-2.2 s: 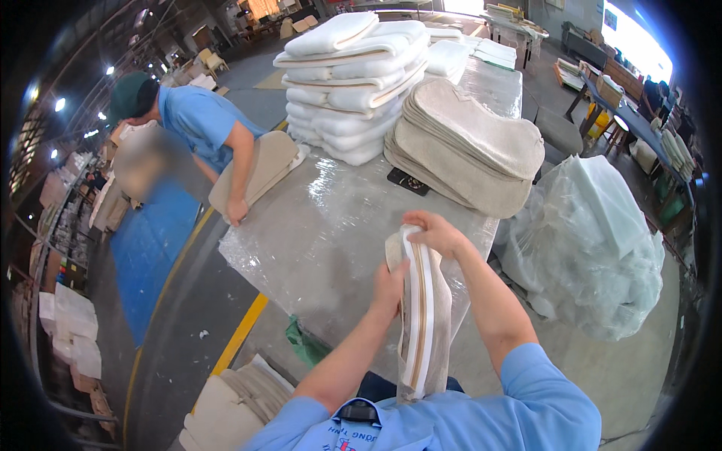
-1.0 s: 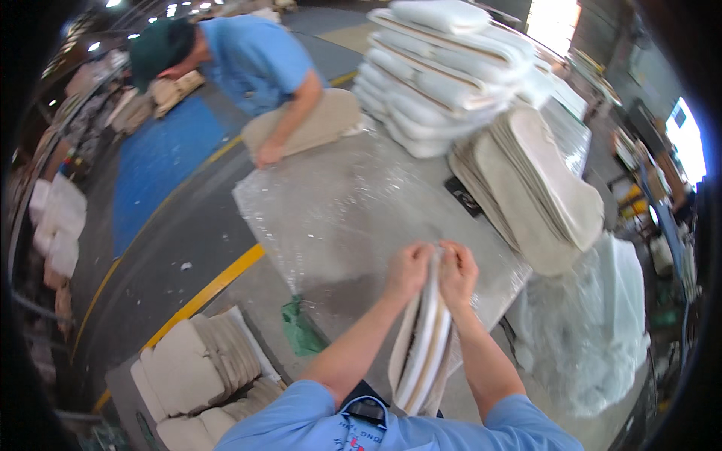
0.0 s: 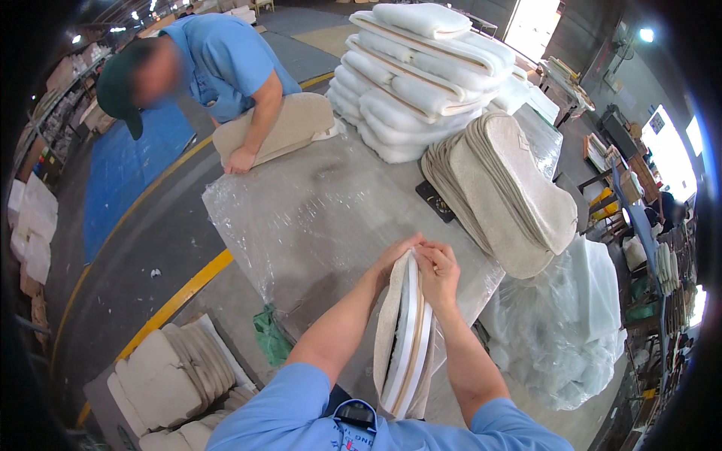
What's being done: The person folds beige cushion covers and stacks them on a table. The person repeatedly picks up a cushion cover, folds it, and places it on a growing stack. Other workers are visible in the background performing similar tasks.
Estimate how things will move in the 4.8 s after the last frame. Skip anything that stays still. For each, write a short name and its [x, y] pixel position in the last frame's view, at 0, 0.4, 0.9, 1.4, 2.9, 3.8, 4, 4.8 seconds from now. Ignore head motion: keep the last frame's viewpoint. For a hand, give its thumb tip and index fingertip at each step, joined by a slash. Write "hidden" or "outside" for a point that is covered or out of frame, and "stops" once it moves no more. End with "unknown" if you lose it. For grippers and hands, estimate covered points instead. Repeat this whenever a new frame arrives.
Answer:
beige cushion cover with white padded insert: [406, 335] [409, 331] [418, 334] [419, 323] [426, 323] [426, 317] [426, 313] [434, 323]
left hand: [418, 229]/[430, 242] [421, 230]/[435, 240] [411, 241]/[421, 238] [409, 231]/[415, 237] [271, 340]/[272, 333] [426, 242]/[418, 248] [425, 239]/[420, 242] [415, 277]/[431, 286]
right hand: [420, 257]/[420, 249] [428, 285]/[424, 283] [423, 249]/[423, 239] [439, 242]/[440, 240] [450, 235]/[454, 217] [435, 237]/[434, 230] [431, 239]/[426, 229] [456, 260]/[451, 260]

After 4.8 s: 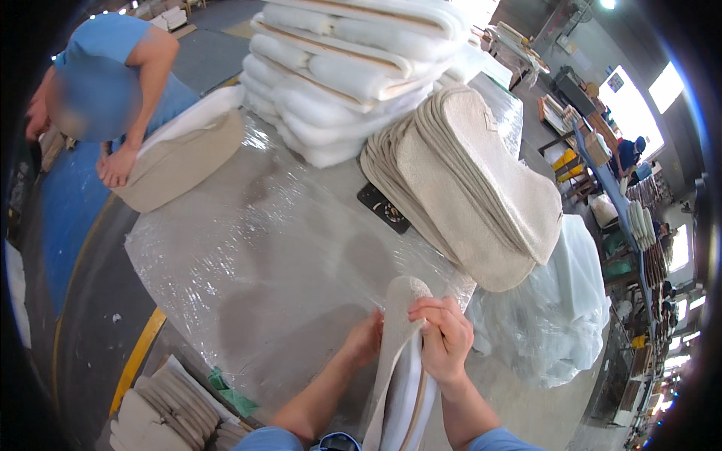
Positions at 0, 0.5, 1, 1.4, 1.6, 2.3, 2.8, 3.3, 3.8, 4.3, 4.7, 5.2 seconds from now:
beige cushion cover with white padded insert: [404, 372] [410, 347] [422, 339] [417, 360] [424, 356] [427, 344] [429, 345] [416, 345] [432, 337] [438, 348] [446, 348] [449, 345]
left hand: [376, 306]/[397, 312] [389, 277]/[410, 294] [428, 278]/[429, 302] [393, 326]/[407, 339] [401, 301]/[415, 317] [427, 331]/[414, 285] [421, 302]/[418, 280] [394, 242]/[406, 234] [437, 227]/[433, 224] [434, 258]/[427, 237] [448, 323]/[431, 277] [440, 309]/[443, 297]
right hand: [423, 314]/[417, 316] [430, 338]/[427, 340] [434, 361]/[432, 364] [439, 360]/[439, 360] [441, 377]/[444, 373] [441, 305]/[447, 277] [433, 289]/[438, 273] [467, 213]/[425, 209] [483, 249]/[445, 213] [467, 266]/[440, 232] [454, 301]/[454, 262] [443, 294]/[451, 292]

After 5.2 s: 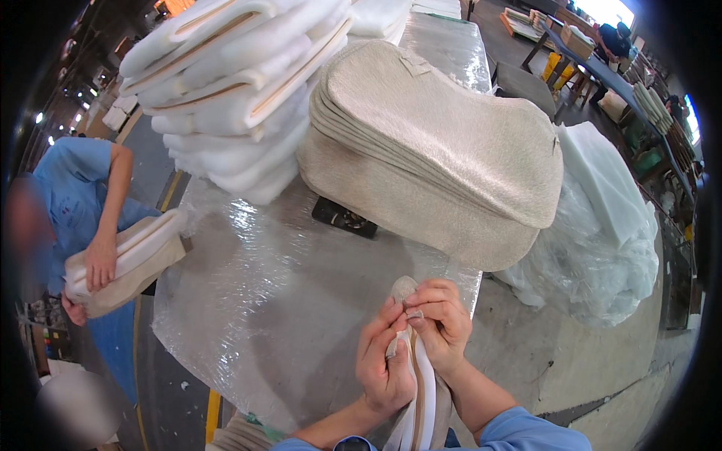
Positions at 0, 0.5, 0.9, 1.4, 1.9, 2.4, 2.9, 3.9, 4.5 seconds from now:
beige cushion cover with white padded insert: [421, 378] [420, 374] [425, 376] [416, 364] [413, 363] [419, 384] [411, 390] [401, 416] [386, 418]
left hand: [398, 340]/[406, 319] [404, 351]/[410, 337] [402, 354]/[407, 342] [408, 278]/[433, 296] [391, 291]/[427, 305] [413, 305]/[427, 294] [393, 285]/[399, 277] outside outside
right hand: [406, 316]/[415, 311] [413, 333]/[418, 328] [415, 335]/[411, 327] [414, 354]/[413, 348] [414, 371]/[413, 366] [416, 348]/[415, 349] [471, 399]/[471, 376] [481, 303]/[443, 316] [442, 309]/[432, 318]

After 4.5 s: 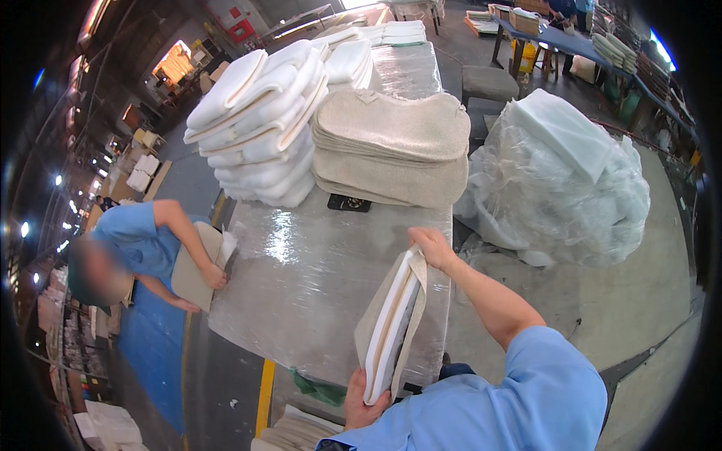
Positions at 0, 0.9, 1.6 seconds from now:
beige cushion cover with white padded insert: [391, 325] [417, 315] [409, 308]
left hand: [384, 392]/[368, 368] [405, 248]/[404, 227] [391, 241]/[394, 245]
right hand: [411, 230]/[412, 244] [423, 259]/[423, 244] [402, 246]/[409, 253]

